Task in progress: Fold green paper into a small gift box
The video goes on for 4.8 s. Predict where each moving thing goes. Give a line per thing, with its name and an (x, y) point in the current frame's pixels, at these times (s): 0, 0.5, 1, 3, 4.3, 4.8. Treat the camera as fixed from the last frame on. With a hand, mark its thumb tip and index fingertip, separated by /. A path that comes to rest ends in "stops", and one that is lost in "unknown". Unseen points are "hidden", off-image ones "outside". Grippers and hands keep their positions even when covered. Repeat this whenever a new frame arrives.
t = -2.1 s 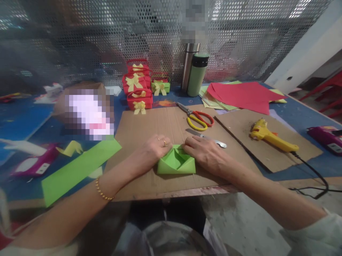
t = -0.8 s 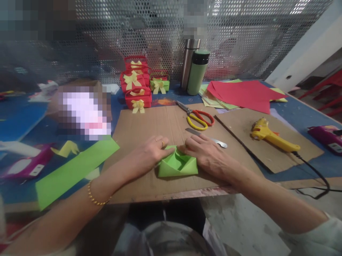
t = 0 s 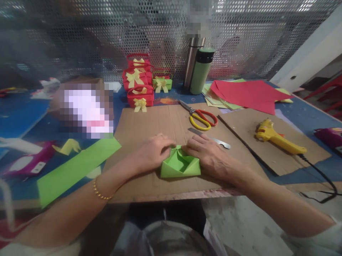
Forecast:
folded green paper box: (181, 164) (181, 163) (180, 163) (171, 147) (168, 144) (167, 149)
left hand: (169, 148)/(177, 151) (174, 157)/(177, 156) (173, 157)/(177, 158) unknown
right hand: (187, 157)/(186, 158) (195, 147)/(191, 151) (186, 144)/(190, 149) (172, 135)/(172, 138) (176, 131)/(182, 134) (172, 136)/(175, 138)

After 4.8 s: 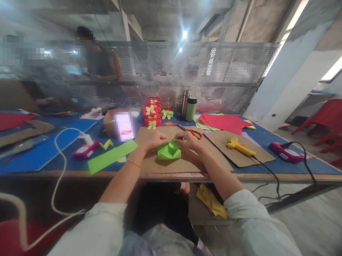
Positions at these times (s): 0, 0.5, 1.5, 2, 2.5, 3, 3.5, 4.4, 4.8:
folded green paper box: (169, 151) (168, 152) (169, 147) (169, 147) (167, 145) (169, 145) (169, 144) (170, 148) (170, 149)
right hand: (173, 142)/(175, 145) (171, 138)/(175, 143) (173, 135)/(179, 141) (177, 131)/(180, 138) (179, 127)/(179, 135) (180, 127)/(181, 137) (179, 127)/(181, 136) (171, 137)/(176, 141) (173, 138)/(179, 143)

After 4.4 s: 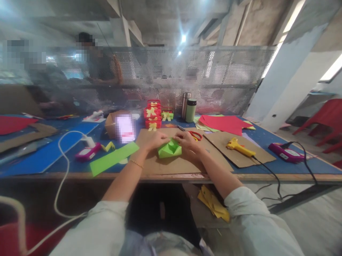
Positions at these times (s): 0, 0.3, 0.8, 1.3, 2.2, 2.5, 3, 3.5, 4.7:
folded green paper box: (170, 149) (171, 151) (171, 150) (172, 151) (170, 139) (169, 137) (173, 138) (174, 137) (171, 145)
right hand: (171, 138)/(176, 143) (173, 139)/(179, 144) (175, 137)/(181, 142) (173, 139)/(178, 143) (179, 130)/(181, 139) (177, 132)/(176, 137) (179, 134)/(177, 135) (182, 133)/(180, 134) (173, 141)/(173, 142)

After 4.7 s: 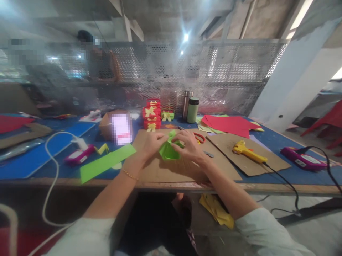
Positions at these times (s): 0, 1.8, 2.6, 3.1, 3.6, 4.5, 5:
left hand: (168, 137)/(164, 144) (168, 137)/(166, 136) (166, 139)/(166, 138) (169, 142)/(169, 139) (170, 144)/(170, 144) (167, 143)/(167, 144) (163, 140)/(165, 140)
right hand: (172, 144)/(173, 144) (181, 131)/(179, 137) (175, 143)/(180, 147) (173, 145)/(179, 151) (172, 151)/(170, 131) (175, 138)/(170, 132) (174, 144)/(179, 150)

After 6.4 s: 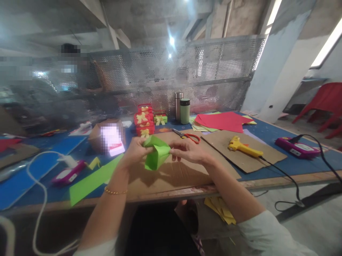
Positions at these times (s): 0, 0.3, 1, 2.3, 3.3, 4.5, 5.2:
right hand: (166, 153)/(166, 155) (165, 160)/(160, 151) (165, 160)/(165, 159) (164, 161)/(166, 161) (166, 155)/(164, 152) (165, 152)/(166, 159) (165, 154)/(167, 162)

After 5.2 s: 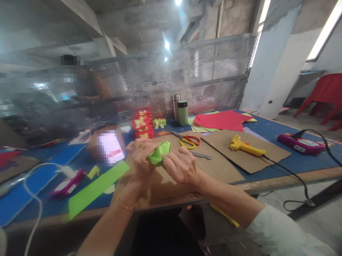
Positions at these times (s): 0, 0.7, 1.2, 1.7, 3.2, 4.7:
folded green paper box: (159, 154) (160, 160) (161, 164) (161, 161) (157, 158) (162, 160)
left hand: (158, 147)/(161, 146) (164, 154)/(162, 153) (166, 156)/(163, 157) (165, 157)/(161, 158) (158, 155)/(156, 160) unknown
right hand: (163, 159)/(166, 168) (168, 146)/(174, 154) (167, 150)/(173, 157) (170, 149)/(177, 158) (164, 157)/(168, 156) (168, 152)/(173, 156)

